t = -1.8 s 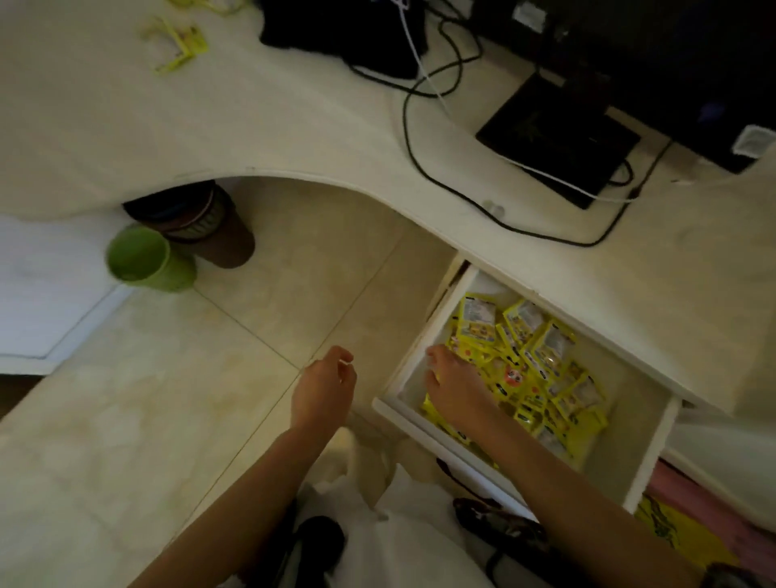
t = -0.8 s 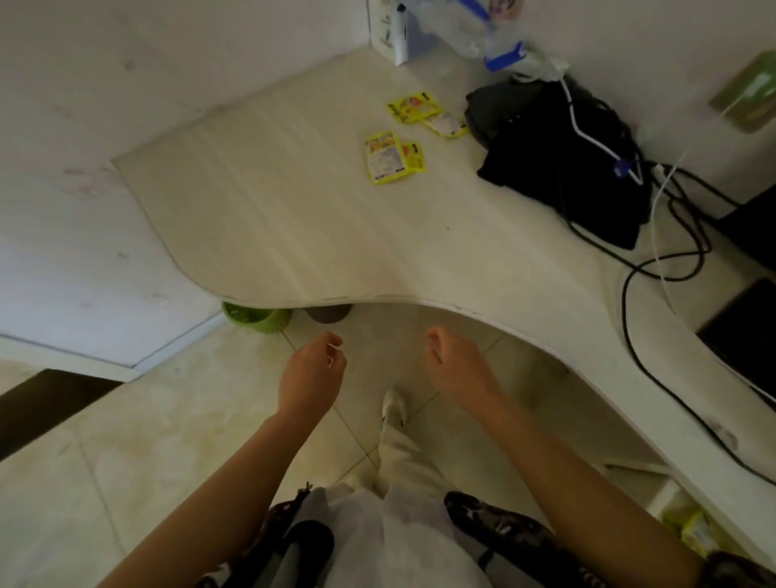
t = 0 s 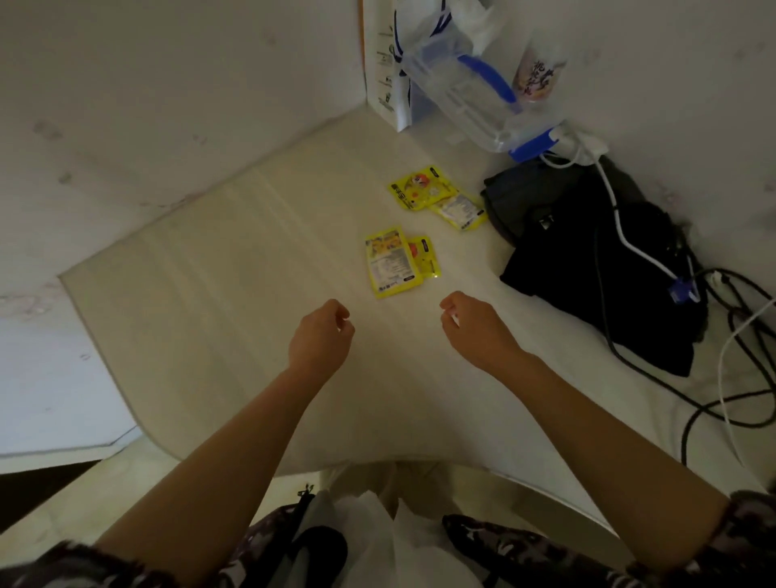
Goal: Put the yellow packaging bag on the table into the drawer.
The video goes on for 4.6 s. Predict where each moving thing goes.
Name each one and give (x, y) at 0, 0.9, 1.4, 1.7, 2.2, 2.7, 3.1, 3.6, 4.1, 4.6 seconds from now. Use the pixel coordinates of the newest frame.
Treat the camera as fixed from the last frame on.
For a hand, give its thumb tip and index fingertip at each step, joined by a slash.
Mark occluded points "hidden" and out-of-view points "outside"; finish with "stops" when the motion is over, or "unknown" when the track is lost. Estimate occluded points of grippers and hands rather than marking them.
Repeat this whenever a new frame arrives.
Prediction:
yellow packet: (392, 262) (392, 261) (360, 269) (344, 250) (406, 179) (427, 194) (404, 193) (370, 256) (343, 330) (343, 429)
yellow packet: (421, 258) (421, 258) (421, 258) (421, 258) (421, 258) (390, 265) (401, 257) (427, 269) (405, 326) (405, 454)
yellow packet: (460, 211) (448, 208) (446, 227) (458, 252) (418, 253) (403, 262) (419, 263) (453, 278) (437, 341) (433, 492)
yellow packet: (422, 188) (422, 188) (422, 188) (422, 188) (422, 188) (441, 189) (416, 190) (389, 258) (367, 336) (365, 448)
left hand: (345, 320)/(345, 314) (397, 249)/(363, 244) (366, 263)/(346, 246) (348, 243)/(335, 223) (407, 181)/(397, 175) (428, 188)/(419, 172) (408, 191)/(392, 186) (370, 249)/(362, 248) (343, 323)/(335, 318) (346, 423)/(334, 406)
right hand: (445, 312)/(443, 305) (452, 209)/(458, 205) (450, 238)/(464, 213) (449, 258)/(475, 232) (423, 257)/(422, 237) (413, 254)/(408, 232) (422, 263)/(431, 242) (443, 276)/(456, 269) (420, 338)/(440, 330) (410, 495)/(434, 485)

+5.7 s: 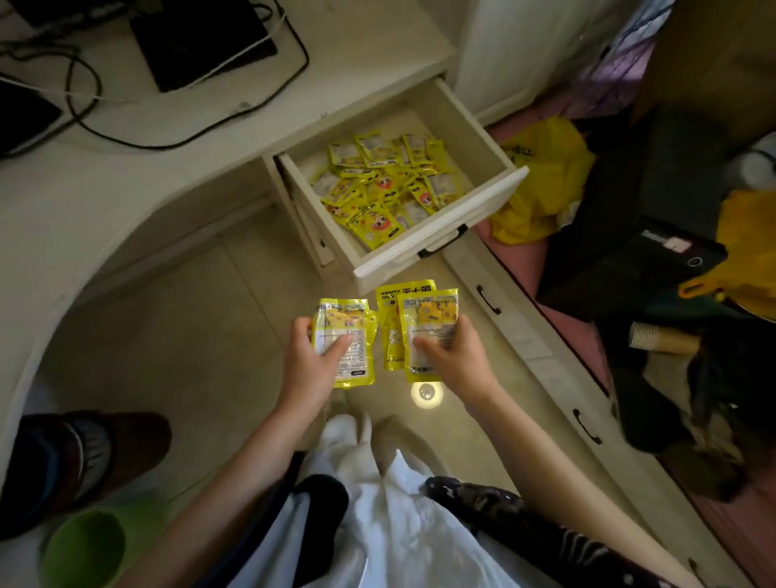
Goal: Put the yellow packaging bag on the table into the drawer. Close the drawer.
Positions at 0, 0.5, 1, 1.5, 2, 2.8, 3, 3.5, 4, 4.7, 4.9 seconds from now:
yellow packet: (343, 341) (370, 229) (380, 202) (378, 217) (368, 197) (368, 197) (368, 197) (368, 197) (368, 197) (368, 197) hidden
yellow packet: (395, 320) (416, 211) (415, 164) (410, 190) (404, 175) (404, 175) (404, 175) (404, 175) (404, 175) (404, 175) hidden
yellow packet: (430, 331) (444, 229) (436, 169) (422, 186) (419, 192) stops
yellow packet: (369, 337) (392, 224) (399, 194) (394, 213) (384, 211) stops
white drawer with black handle: (394, 188) (394, 188) (394, 188) (394, 188) (394, 188) (394, 188) (393, 189) (394, 189) (387, 186) (369, 175) (365, 173)
left hand: (348, 335)/(326, 331) (374, 220)/(359, 211) (386, 184)/(357, 188) (380, 201)/(365, 212) (366, 214)/(348, 218) (389, 264)/(392, 267) (389, 259)/(385, 269) (393, 249)/(390, 252) (386, 237)/(384, 238) (347, 184)/(347, 187) (335, 167)/(336, 172)
right hand: (417, 337)/(432, 324) (437, 218)/(448, 211) (436, 159)/(446, 154) (423, 176)/(427, 169) (438, 165)/(438, 166) (493, 191)/(491, 202) (496, 187)/(495, 199) (493, 186)/(488, 192) (483, 177)/(479, 181) (445, 131)/(445, 134) (433, 117)/(435, 120)

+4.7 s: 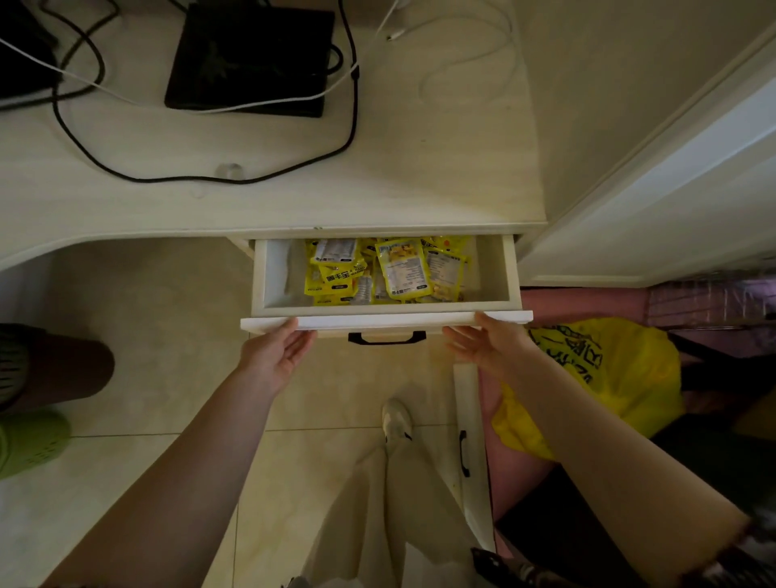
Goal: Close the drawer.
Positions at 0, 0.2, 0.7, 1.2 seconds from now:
white drawer with black handle: (386, 279) (384, 269) (384, 257) (384, 253)
left hand: (302, 322)/(300, 326) (302, 292)/(302, 297) (305, 257)/(297, 258) (303, 249)/(285, 248)
right hand: (469, 317)/(468, 317) (467, 289)/(469, 290) (457, 259)/(456, 249) (464, 249)/(459, 243)

